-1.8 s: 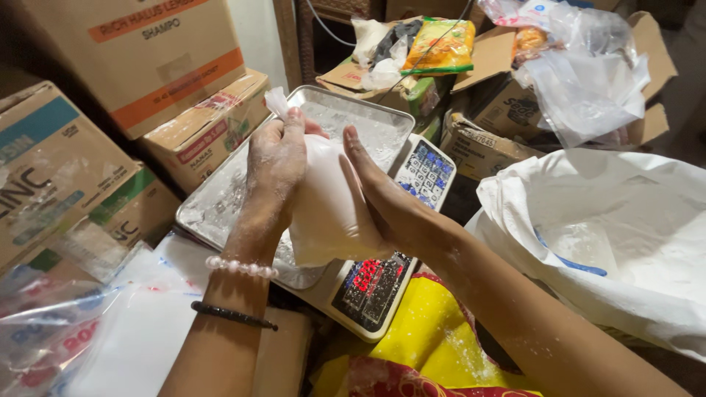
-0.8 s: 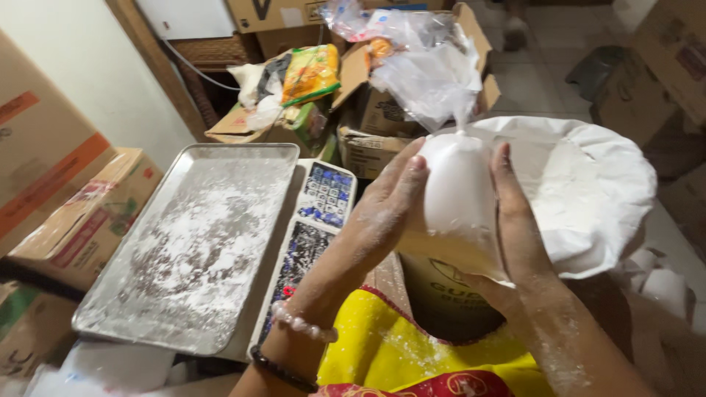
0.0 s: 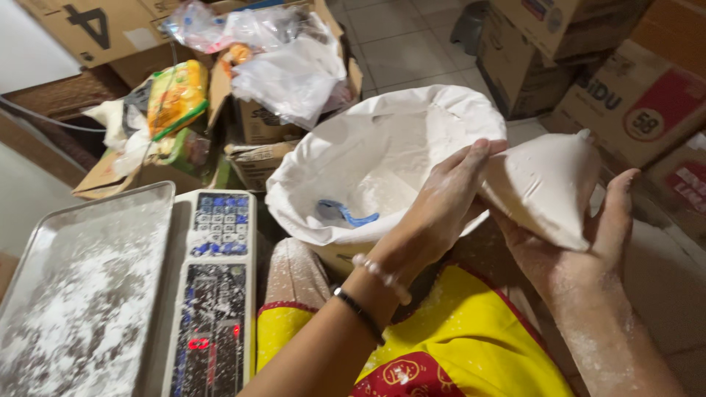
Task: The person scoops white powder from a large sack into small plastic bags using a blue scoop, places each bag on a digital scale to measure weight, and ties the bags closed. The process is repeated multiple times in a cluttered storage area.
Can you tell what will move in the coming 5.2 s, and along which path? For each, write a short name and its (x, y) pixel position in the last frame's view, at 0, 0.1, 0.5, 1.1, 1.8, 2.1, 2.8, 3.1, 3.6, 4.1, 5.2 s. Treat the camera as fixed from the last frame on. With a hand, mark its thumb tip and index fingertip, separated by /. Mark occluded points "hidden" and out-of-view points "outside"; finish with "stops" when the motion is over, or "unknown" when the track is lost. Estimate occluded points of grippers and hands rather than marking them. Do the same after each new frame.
tied plastic bag of white powder: (543, 185) (565, 180) hidden hidden hidden hidden hidden hidden hidden hidden hidden
left hand: (481, 145)/(507, 150) (507, 134)/(526, 139) (555, 150)/(563, 162) (434, 173)/(464, 180) (286, 219)/(316, 212) (216, 263)/(248, 248) outside/(106, 380) outside outside outside outside
right hand: (645, 178)/(554, 165) (674, 186)/(571, 165) (680, 189)/(586, 176) (549, 179)/(473, 169) (360, 194)/(320, 197) (272, 229)/(240, 236) (84, 372)/(80, 386) outside outside outside outside

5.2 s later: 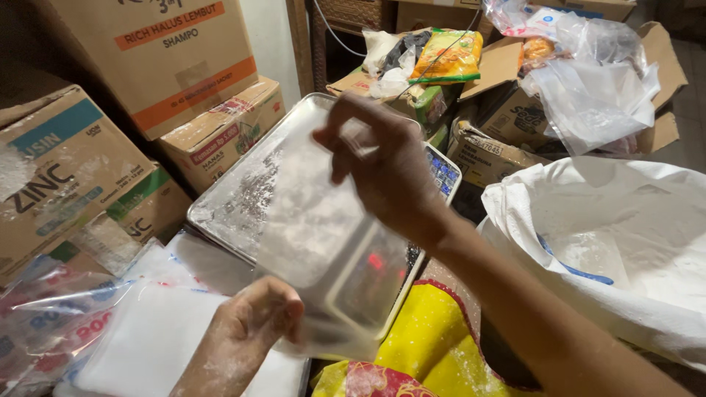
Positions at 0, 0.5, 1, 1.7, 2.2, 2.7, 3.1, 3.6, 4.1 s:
open clear plastic bag: (325, 248) (393, 219) (427, 218) (474, 217) (473, 216) (504, 239) (526, 247) (510, 226) (515, 234)
left hand: (296, 309)/(298, 314) (329, 310)/(336, 306) (439, 212)/(424, 236) (459, 229)/(447, 234) (434, 214)/(432, 219) (468, 202)/(482, 219) (498, 192)/(535, 218) (470, 182)/(510, 202) (504, 244)/(505, 177)
right hand: (318, 139)/(323, 143) (440, 107)/(442, 108) (438, 199)/(438, 187) (513, 204)/(509, 194) (516, 218)/(510, 204) (539, 205)/(544, 219) (546, 233)/(513, 221) (526, 235)/(514, 233) (519, 249)/(520, 214)

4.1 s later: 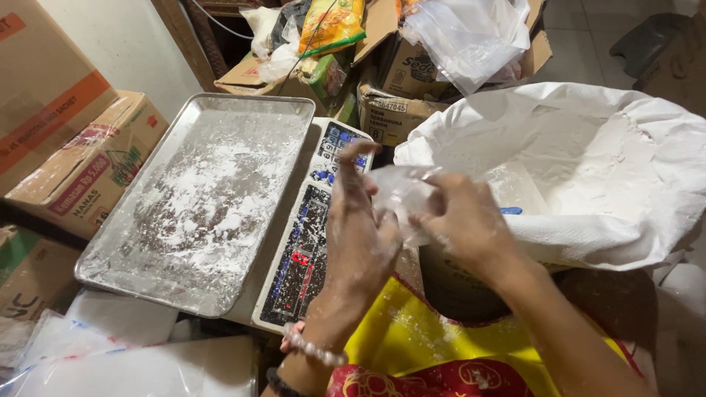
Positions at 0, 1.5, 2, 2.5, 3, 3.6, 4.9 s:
open clear plastic bag: (403, 201) (433, 221) (447, 219) (448, 218) (445, 215) (447, 213) (451, 171)
small blue scoop: (509, 211) (483, 142) (462, 132) (515, 115) stops
translucent powder-coated scooping cup: (512, 187) (512, 187) (512, 187) (511, 172) (524, 172) (530, 146) (527, 178)
left hand: (394, 215)/(371, 147) (400, 237)/(424, 190) (413, 224)/(441, 187) (414, 223)/(438, 185) (409, 227)/(430, 186) (407, 224)/(427, 184) (418, 197)/(428, 148)
right hand: (413, 214)/(408, 177) (494, 137)/(501, 134) (457, 128)/(459, 120) (491, 221)/(476, 185) (512, 213)/(490, 174) (508, 181)/(509, 122) (553, 148)/(542, 155)

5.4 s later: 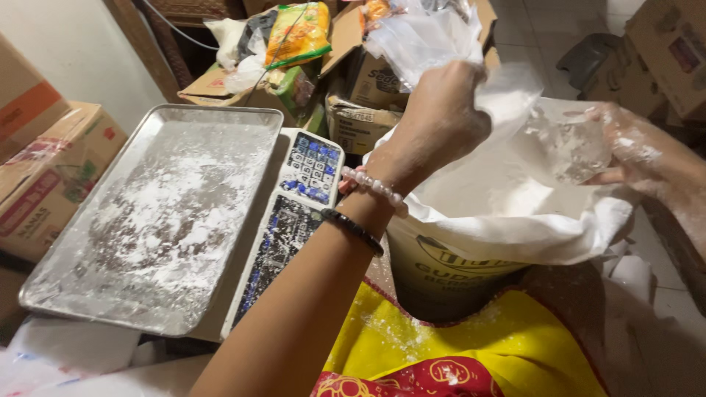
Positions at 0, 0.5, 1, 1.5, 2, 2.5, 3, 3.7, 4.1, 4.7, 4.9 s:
open clear plastic bag: (502, 121) (487, 181) (480, 179) (481, 184) (474, 176) (453, 173) (439, 177) (456, 171) (454, 175) (449, 176) (447, 177)
translucent powder-coated scooping cup: (563, 141) (580, 131) (561, 154) (539, 132) (523, 121) (546, 109) (506, 183) (519, 188) (549, 140) (508, 142) (493, 138)
left hand: (469, 108)/(482, 67) (464, 167)/(463, 166) (479, 176)/(473, 166) (486, 177)/(478, 157) (478, 177)/(473, 158) (449, 179)/(442, 149) (430, 188)/(423, 184) (442, 182)/(434, 167) stops
right hand: (595, 116)/(583, 121) (634, 103)/(610, 103) (565, 120)/(558, 121) (504, 106)/(522, 82) (488, 102)/(504, 67) (527, 96)/(552, 59) (499, 216)/(485, 183) (514, 171)/(507, 163) (592, 135)/(575, 119) (495, 116)/(510, 99) (469, 116)/(485, 91)

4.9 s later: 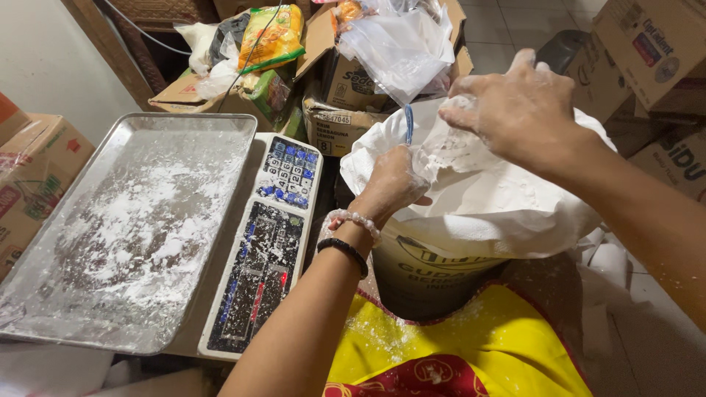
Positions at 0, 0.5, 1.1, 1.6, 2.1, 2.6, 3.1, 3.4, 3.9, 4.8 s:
open clear plastic bag: (425, 176) (425, 178) (426, 177) (430, 179) (435, 178) (442, 182) (440, 181) (446, 176) (434, 162) (309, 100)
translucent powder-coated scooping cup: (463, 138) (461, 132) (510, 119) hidden hidden hidden hidden hidden (481, 196) (481, 196)
left hand: (422, 182)/(411, 172) (428, 179)/(421, 176) (419, 185)/(414, 176) (423, 186)/(418, 159) (426, 182)/(399, 176) (426, 154)/(424, 168) (418, 149)/(416, 138) (416, 143)/(417, 140) (410, 106)/(416, 103) outside
right hand: (441, 116)/(456, 90) (432, 114)/(448, 81) (487, 96)/(508, 72) (440, 165)/(441, 187) (444, 141)/(443, 147) (455, 136)/(457, 144) (479, 167)/(457, 157) (481, 154)/(457, 139) (476, 130)/(453, 115) outside

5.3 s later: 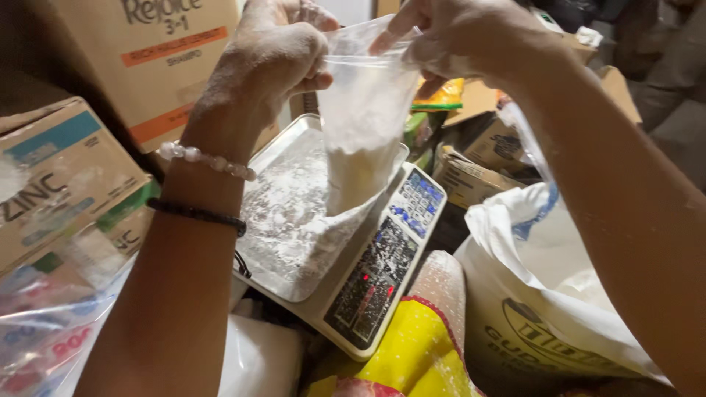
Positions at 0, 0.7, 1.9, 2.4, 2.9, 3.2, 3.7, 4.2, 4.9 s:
open clear plastic bag: (364, 127) (296, 139) (295, 138) (293, 136) (295, 137) (302, 138) (303, 124) stops
left hand: (319, 49)/(334, 24) (250, 81)/(261, 70) (254, 58)/(249, 54) (250, 66)/(245, 64) (263, 87)/(261, 95) (299, 107)/(299, 117) (384, 147)/(381, 152) (470, 190)/(464, 191) (541, 263)/(541, 256)
right hand: (405, 61)/(381, 47) (325, 70)/(289, 64) (293, 84)/(291, 64) (291, 69)/(289, 56) (298, 71)/(296, 54) (316, 72)/(313, 61) (395, 121)/(390, 107) (547, 149)/(549, 139) (541, 214)/(542, 198)

